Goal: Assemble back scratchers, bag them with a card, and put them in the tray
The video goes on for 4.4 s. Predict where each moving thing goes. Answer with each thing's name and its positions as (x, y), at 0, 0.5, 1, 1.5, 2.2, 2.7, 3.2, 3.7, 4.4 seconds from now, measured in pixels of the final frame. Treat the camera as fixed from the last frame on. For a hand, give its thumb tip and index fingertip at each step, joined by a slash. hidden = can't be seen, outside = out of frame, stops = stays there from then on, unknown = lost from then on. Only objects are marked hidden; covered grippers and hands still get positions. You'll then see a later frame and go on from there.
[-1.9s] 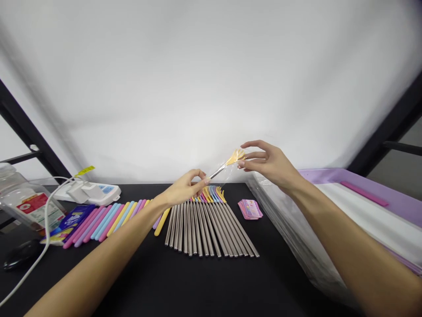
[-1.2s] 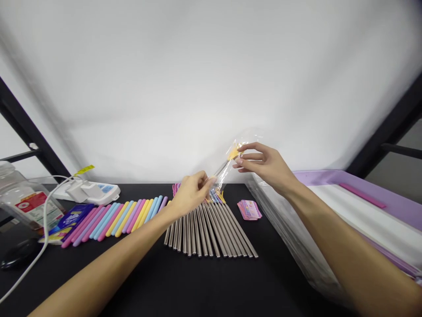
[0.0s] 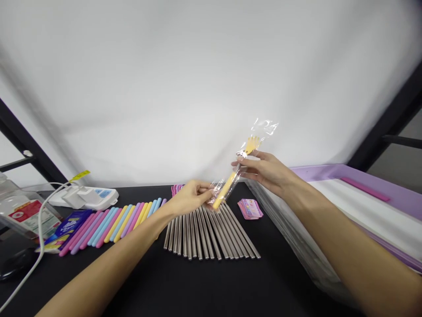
yellow back scratcher with handle: (236, 171) (240, 170) (240, 163) (242, 158) (242, 154) (242, 154) (237, 155) (222, 155) (214, 168)
clear plastic bag: (241, 162) (247, 160) (250, 154) (249, 153) (247, 151) (247, 150) (241, 152) (227, 152) (215, 163)
left hand: (222, 193)/(224, 198) (230, 211)/(228, 200) (218, 187)/(216, 185) (222, 186)/(217, 198) (227, 191)/(227, 199) (228, 196)/(226, 202) (225, 188)/(225, 195) (229, 193)/(228, 198) (226, 198)/(223, 182)
right hand: (237, 158)/(238, 156) (243, 155)/(248, 149) (247, 152)/(248, 144) (239, 160)/(243, 147) (238, 160)/(239, 148) (234, 161)/(237, 144) (230, 165)/(232, 150) (223, 183)/(218, 170) (228, 212)/(229, 210)

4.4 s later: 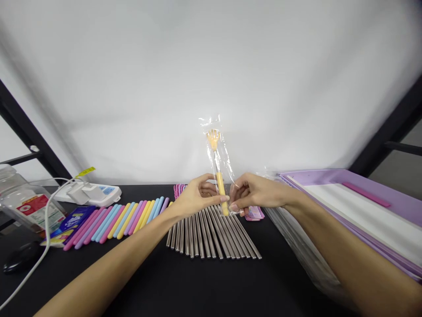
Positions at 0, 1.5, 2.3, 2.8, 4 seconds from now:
yellow back scratcher with handle: (218, 169) (235, 266) (236, 268) (237, 269) (233, 268)
clear plastic bag: (220, 164) (239, 261) (240, 264) (240, 263) (236, 262)
small pink card: (254, 212) (252, 209) (250, 194) (242, 185) (227, 191)
left hand: (230, 198)/(227, 182) (238, 203)/(230, 182) (237, 207)/(230, 189) (238, 208)/(234, 185) (238, 208)/(224, 170)
right hand: (232, 212)/(233, 210) (261, 225)/(253, 202) (264, 208)/(242, 187) (249, 194)/(239, 177) (229, 194)/(228, 178)

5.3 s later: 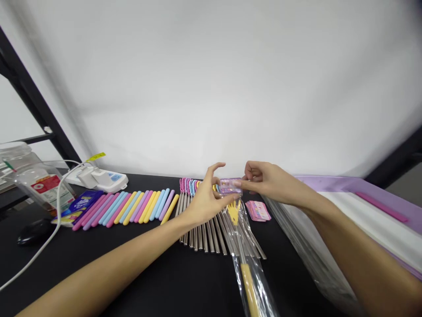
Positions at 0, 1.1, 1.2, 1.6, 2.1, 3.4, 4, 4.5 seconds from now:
telescopic metal shaft with yellow claw: (251, 232) (251, 232) (251, 232) (251, 232) (251, 232) (241, 205) (235, 168) (240, 165)
yellow handle grip: (169, 210) (169, 210) (169, 210) (169, 210) (169, 210) (165, 208) (201, 219) (201, 210)
left hand: (239, 196)/(226, 165) (325, 203)/(329, 199) (317, 199)/(321, 196) (262, 182)/(259, 189) (205, 196)/(204, 198) (174, 201)/(185, 193) (215, 210)/(208, 211) (222, 204)/(206, 200)
right hand: (235, 185)/(249, 182) (335, 219)/(344, 224) (337, 211)/(354, 223) (282, 182)/(283, 182) (244, 205)/(239, 201) (234, 189)/(234, 174) (244, 152)/(246, 152) (251, 151)/(252, 151)

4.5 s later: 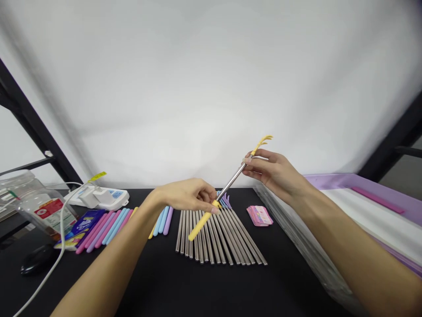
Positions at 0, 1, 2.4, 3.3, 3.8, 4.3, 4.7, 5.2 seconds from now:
telescopic metal shaft with yellow claw: (236, 174) (236, 179) (239, 186) (233, 190) (230, 183) (228, 179) (224, 182) (216, 176)
yellow handle grip: (203, 221) (189, 208) (205, 189) (208, 185) (210, 183) (189, 178) (165, 181) (148, 165)
left hand: (222, 214)/(207, 211) (214, 207)/(200, 200) (222, 193)/(212, 201) (227, 194)/(221, 196) (216, 185)/(213, 188) (200, 181)/(201, 180) (220, 189)/(223, 185) (195, 175)/(198, 173)
right hand: (245, 159)/(246, 159) (244, 172)/(250, 170) (246, 191)/(246, 194) (235, 194)/(246, 204) (233, 190)/(231, 188) (243, 180)/(251, 189) (239, 184)/(257, 191) (250, 184)/(250, 189)

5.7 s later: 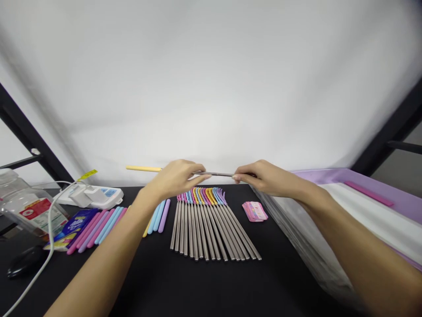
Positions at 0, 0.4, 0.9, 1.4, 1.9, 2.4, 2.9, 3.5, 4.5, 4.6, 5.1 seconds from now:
telescopic metal shaft with yellow claw: (213, 173) (210, 180) (194, 179) (192, 169) (191, 175) (200, 178) (212, 174) (223, 177) (238, 173) (225, 178) (225, 172)
yellow handle grip: (144, 168) (132, 174) (102, 174) (86, 154) (87, 175) (98, 182) (120, 177) (164, 179) (189, 171) (160, 182) (143, 179)
left hand: (209, 178)/(205, 177) (214, 181)/(211, 180) (208, 179)/(208, 179) (176, 164)/(175, 166) (205, 174)/(202, 176) (207, 180)/(202, 183) (202, 178)/(196, 181) (209, 180)/(205, 181) (185, 172)/(189, 167) (196, 179)/(202, 170) (193, 176)/(192, 173)
right hand: (235, 178)/(238, 188) (235, 184)/(248, 193) (231, 182)/(227, 186) (253, 184)/(263, 190) (240, 182)/(265, 182) (244, 182)/(268, 184) (253, 179)/(279, 180) (242, 182)/(261, 186) (247, 179)/(271, 182) (241, 181)/(264, 184) (260, 173)/(287, 174)

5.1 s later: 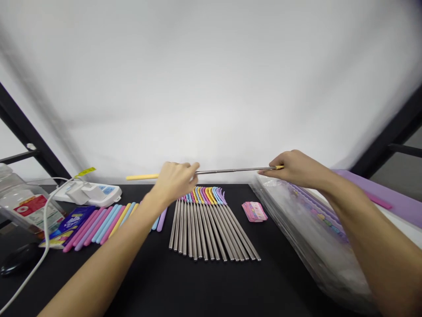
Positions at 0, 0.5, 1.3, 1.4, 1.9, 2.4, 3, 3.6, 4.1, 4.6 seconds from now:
telescopic metal shaft with yellow claw: (226, 171) (213, 174) (216, 177) (223, 176) (230, 174) (230, 176) (231, 182) (225, 176) (226, 181) (231, 182)
yellow handle grip: (142, 177) (110, 185) (116, 179) (124, 182) (134, 180) (152, 175) (170, 183) (161, 178) (172, 184) (175, 188)
left hand: (193, 174)/(192, 172) (204, 174)/(202, 174) (219, 179)/(217, 180) (215, 179)/(213, 178) (209, 179)/(208, 178) (196, 177)/(192, 180) (205, 184)/(201, 185) (193, 178)/(194, 178) (207, 182)/(203, 185) (220, 184)/(218, 184)
right hand: (260, 173)/(288, 174) (268, 169)/(300, 169) (253, 183)/(271, 184) (251, 180)/(268, 183) (252, 174)/(267, 180) (243, 179)/(258, 186) (240, 184)/(248, 191) (250, 177)/(256, 185) (243, 180)/(252, 188) (246, 180)/(258, 187)

